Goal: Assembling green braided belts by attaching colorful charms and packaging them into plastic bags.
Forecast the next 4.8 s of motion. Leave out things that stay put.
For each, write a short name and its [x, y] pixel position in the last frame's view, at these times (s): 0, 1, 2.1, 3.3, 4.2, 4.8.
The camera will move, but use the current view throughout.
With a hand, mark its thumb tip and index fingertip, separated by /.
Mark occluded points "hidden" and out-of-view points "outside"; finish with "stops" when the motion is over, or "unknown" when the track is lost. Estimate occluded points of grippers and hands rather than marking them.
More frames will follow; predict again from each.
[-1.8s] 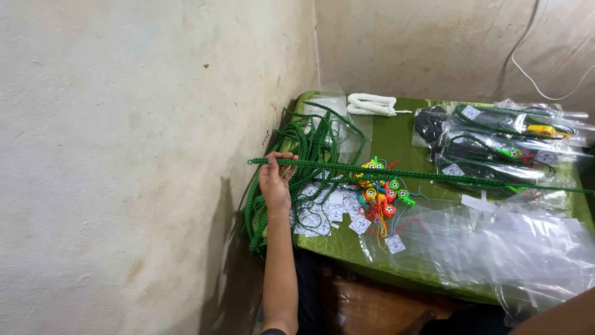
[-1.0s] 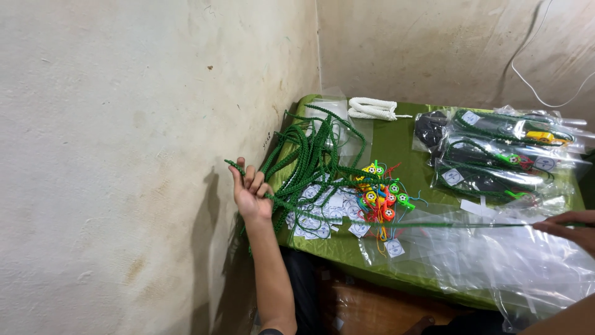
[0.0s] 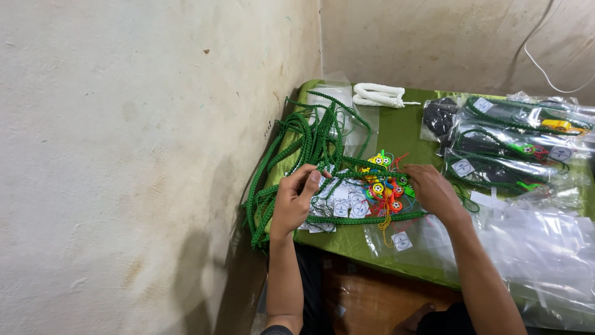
green braided belt: [339, 221] [378, 224] [389, 230] [386, 234] [386, 239] [391, 240]
green whistle charm with blue string: [402, 180] [403, 193] [394, 204] [399, 211] [418, 216] [492, 215]
left hand: [316, 174]/[330, 178] [392, 204]/[394, 183] [367, 189]/[345, 197] [366, 186]/[338, 200] [381, 207]/[353, 213] [373, 202]/[361, 204]
right hand: [411, 181]/[403, 173] [414, 189]/[408, 176] [562, 210]/[586, 229] [422, 191]/[429, 195] [400, 210]/[395, 207] [475, 177]/[480, 171]

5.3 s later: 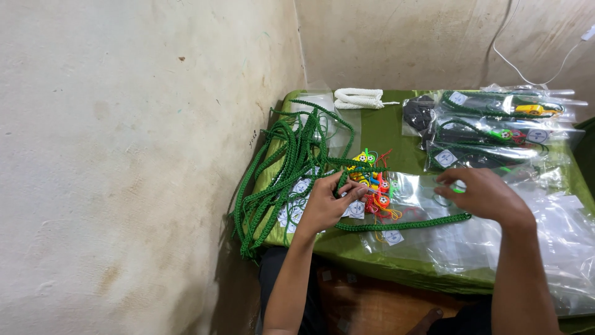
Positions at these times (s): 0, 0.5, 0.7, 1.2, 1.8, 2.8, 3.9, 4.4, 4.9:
green braided belt: [381, 227] [378, 224] [374, 223] [377, 229] [385, 232] [395, 234] [381, 239] stops
green whistle charm with blue string: [457, 189] [451, 201] [452, 200] [447, 201] hidden hidden hidden hidden [352, 205]
left hand: [365, 189]/[339, 197] [364, 183]/[346, 198] [368, 179]/[345, 198] [365, 180]/[365, 196] [378, 195]/[377, 203] [384, 214]/[386, 212] [349, 198]/[360, 207] [354, 195]/[368, 196] [345, 188]/[355, 196]
right hand: [437, 188]/[436, 180] [373, 192]/[366, 182] [375, 184]/[371, 177] [381, 190]/[380, 183] [380, 201]/[376, 194] [385, 217]/[391, 212] [497, 128]/[500, 129] [535, 128]/[532, 126] [413, 179]/[407, 171]

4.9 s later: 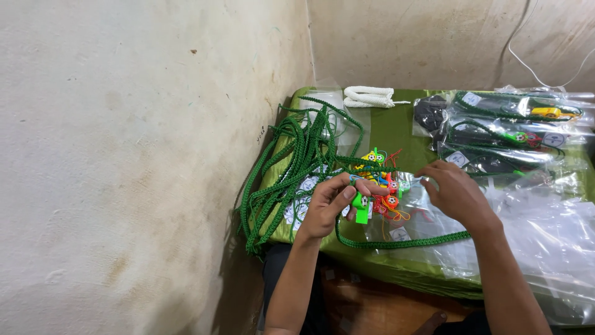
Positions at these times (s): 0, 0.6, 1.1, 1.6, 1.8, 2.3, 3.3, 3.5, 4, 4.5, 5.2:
green braided belt: [390, 245] [389, 243] [383, 238] [391, 233] [389, 232] [389, 239] [384, 225] [397, 228] [410, 230] [405, 229] [399, 227]
green whistle charm with blue string: [361, 207] [371, 210] [374, 197] [370, 187] [359, 211] hidden hidden hidden [383, 234] [369, 236] [370, 240]
left hand: [354, 189]/[364, 198] [362, 194]/[374, 187] [364, 186]/[373, 170] [356, 187]/[365, 191] [366, 192]/[363, 200] [369, 200]/[377, 205] [367, 189]/[376, 187] [380, 219]/[386, 217] [381, 220]/[389, 233] [371, 221]/[372, 235] [373, 228]/[377, 237]
right hand: [422, 182]/[416, 174] [381, 195]/[370, 186] [375, 196]/[368, 186] [390, 178]/[382, 171] [427, 162]/[419, 156] [433, 161]/[425, 156] [403, 226]/[391, 212] [424, 199]/[413, 189] [399, 208]/[386, 201] [378, 218]/[374, 216] [376, 224]/[381, 225]

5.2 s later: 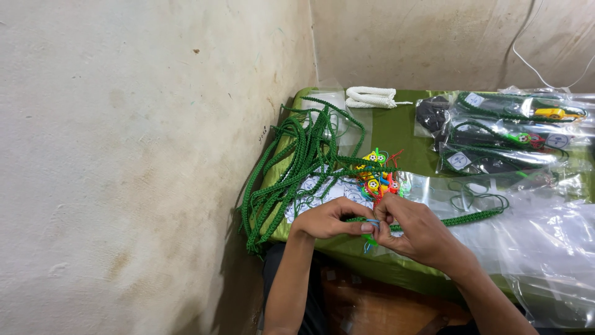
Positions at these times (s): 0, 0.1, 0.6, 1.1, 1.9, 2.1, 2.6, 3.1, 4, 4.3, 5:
green braided belt: [400, 227] [400, 228] [402, 227] [401, 223] [386, 229] [385, 229] [395, 228] [395, 228] [398, 229] [402, 228] [408, 226]
green whistle charm with blue string: [370, 239] [371, 239] hidden hidden hidden hidden hidden [386, 223] [381, 224] [384, 228] [385, 228]
left hand: [373, 227]/[377, 236] [372, 226]/[378, 234] [382, 214]/[383, 219] [379, 208]/[385, 201] [380, 205]/[386, 200] [376, 200]/[383, 195] [384, 208]/[389, 198] [388, 214]/[390, 212] [381, 211]/[387, 221] [389, 223]/[393, 226] [382, 223]/[393, 222]
right hand: [377, 224]/[381, 225] [379, 223]/[384, 224] [389, 213]/[393, 218] [384, 210]/[387, 203] [387, 206]/[390, 203] [388, 204]/[389, 205] [390, 211]/[385, 198] [392, 209]/[394, 204] [394, 215]/[391, 215] [395, 214]/[395, 216] [399, 217]/[396, 216]

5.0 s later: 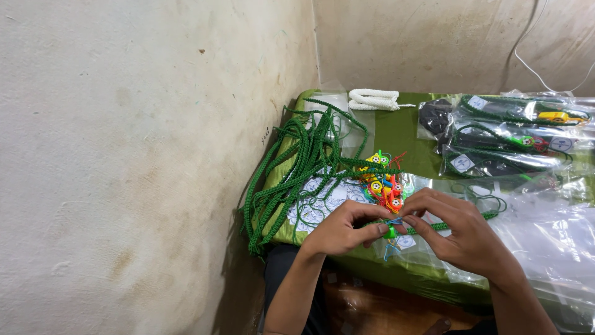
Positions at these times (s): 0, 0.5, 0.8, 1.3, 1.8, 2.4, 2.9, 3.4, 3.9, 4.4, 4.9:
green braided belt: [414, 230] [415, 232] [415, 232] [421, 230] [425, 230] [427, 229] [410, 228] stops
green whistle charm with blue string: [390, 232] [390, 236] [391, 239] [390, 238] [390, 240] [388, 244] [382, 256] [386, 260] [388, 250] hidden hidden
left hand: [388, 227]/[399, 226] [386, 230]/[398, 230] [387, 230]/[403, 228] [388, 229]/[399, 233] [389, 231]/[398, 231] [388, 236]/[398, 240] [376, 245]/[385, 260] [377, 252]/[382, 267] [383, 239]/[393, 252] [391, 247]/[399, 251] [397, 241]/[401, 246]
right hand: [405, 220]/[403, 220] [409, 221]/[404, 220] [408, 222]/[402, 219] [405, 236]/[405, 227] [407, 232]/[408, 226] [407, 231]/[401, 219] [407, 241]/[396, 237] [400, 273]/[397, 245] [404, 247]/[398, 236] [402, 239]/[393, 231] [396, 240]/[396, 229]

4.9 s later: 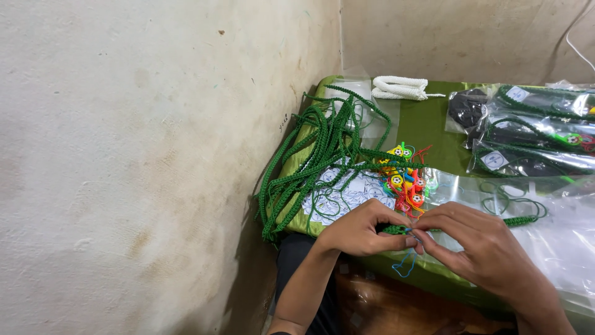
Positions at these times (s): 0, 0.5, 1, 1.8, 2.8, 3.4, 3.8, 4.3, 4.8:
green braided belt: [432, 231] [437, 232] [410, 238] [424, 231] [423, 236] [415, 233] [418, 229] [407, 234] [413, 227]
green whistle charm with blue string: hidden hidden hidden hidden [409, 233] [400, 192] [402, 207] [405, 224] [403, 208]
left hand: [417, 241]/[422, 247] [415, 228]/[417, 229] [404, 216]/[413, 210] [420, 225]/[425, 218] [409, 218]/[411, 230] [407, 220]/[409, 210] [405, 207]/[406, 201] [417, 211]/[404, 209] [426, 209]/[402, 192]
right hand: [416, 241]/[417, 229] [424, 227]/[430, 225] [415, 223]/[418, 213] [426, 232]/[423, 218] [419, 219]/[435, 206] [426, 208]/[430, 205] [426, 201]/[429, 200] [423, 201]/[428, 201] [433, 199]/[439, 197]

